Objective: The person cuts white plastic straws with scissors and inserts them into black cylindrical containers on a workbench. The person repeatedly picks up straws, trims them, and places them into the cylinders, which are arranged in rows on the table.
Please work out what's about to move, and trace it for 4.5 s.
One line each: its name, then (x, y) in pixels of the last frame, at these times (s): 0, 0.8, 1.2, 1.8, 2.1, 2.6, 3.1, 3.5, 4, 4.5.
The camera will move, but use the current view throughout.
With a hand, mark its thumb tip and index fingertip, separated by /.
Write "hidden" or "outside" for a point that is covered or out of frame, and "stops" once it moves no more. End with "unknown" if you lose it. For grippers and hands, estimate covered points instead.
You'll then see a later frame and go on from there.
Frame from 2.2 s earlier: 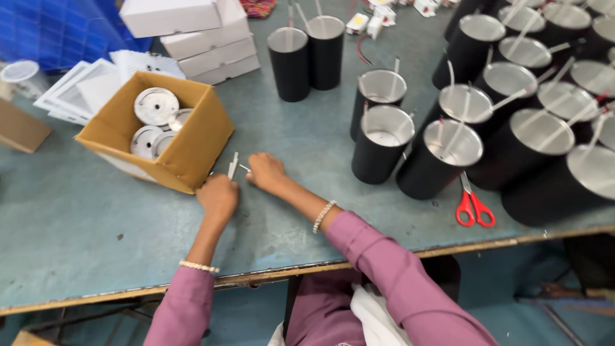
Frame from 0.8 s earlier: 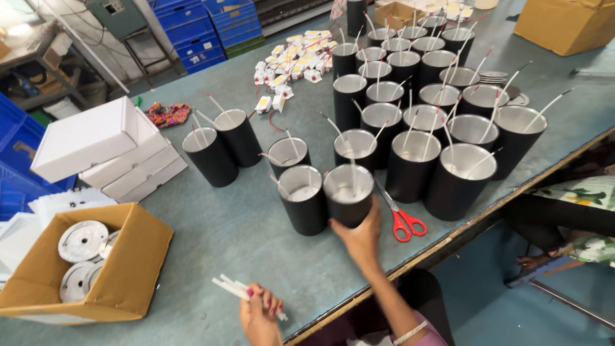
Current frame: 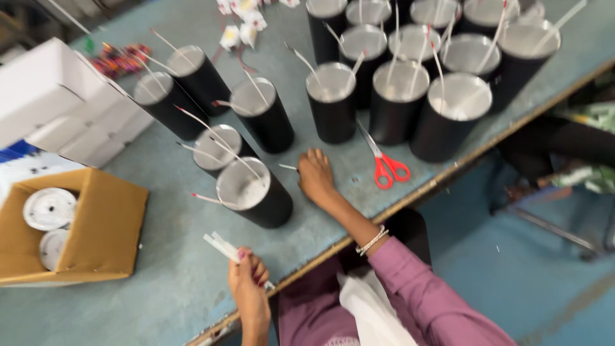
bunch of white plastic straws: (236, 258) (387, 246) (390, 244) (427, 238) (420, 236) (417, 234) (391, 234) (402, 223) (398, 228) (389, 215)
clear patterned plastic bag: hidden hidden (437, 178) (437, 178) (437, 178) (421, 203) (429, 214) (414, 219) (422, 218) (422, 218)
left hand: (244, 252)/(252, 252) (391, 254)/(401, 255) (391, 253)/(397, 253) (390, 222)/(392, 221) (386, 199)/(383, 194) (381, 206)/(376, 199) (387, 226)/(382, 224) (369, 217)/(364, 208) (376, 216)/(372, 208) (390, 224)/(393, 214)
right hand: (300, 172)/(300, 165) (399, 264)/(398, 254) (399, 262)/(401, 250) (419, 248)/(423, 249) (416, 245)/(419, 249) (413, 245)/(414, 245) (393, 248)/(393, 249) (400, 233)/(396, 233) (399, 251)/(402, 248) (386, 229)/(385, 226)

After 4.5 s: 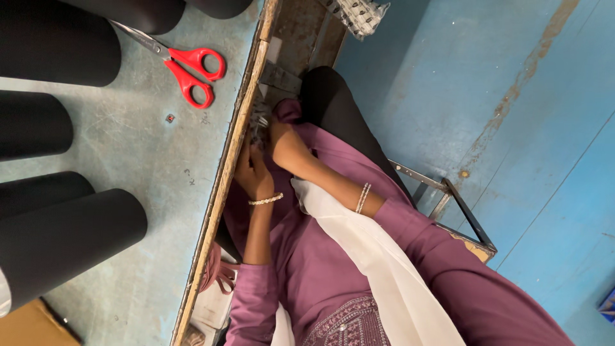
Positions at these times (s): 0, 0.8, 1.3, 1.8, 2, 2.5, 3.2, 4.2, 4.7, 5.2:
clear patterned plastic bag: (258, 125) (261, 110) (259, 106) (257, 105) (256, 103) (257, 108) (278, 104) (273, 105) (273, 96) (275, 95)
left hand: (253, 145)/(247, 130) (242, 141)/(236, 134) (252, 137)/(250, 122) (253, 139)/(249, 123) (263, 138)/(259, 123) (253, 145)/(244, 134) (272, 149)/(273, 142) (291, 143)/(290, 148) (296, 134)/(296, 111) (291, 123)/(298, 120)
right hand: (270, 139)/(270, 134) (254, 134)/(259, 135) (261, 121)/(256, 117) (263, 130)/(253, 109) (258, 122)/(256, 110) (272, 131)/(266, 127) (309, 112)/(305, 104) (308, 114)/(304, 109) (304, 119)/(298, 115) (303, 116)/(293, 113)

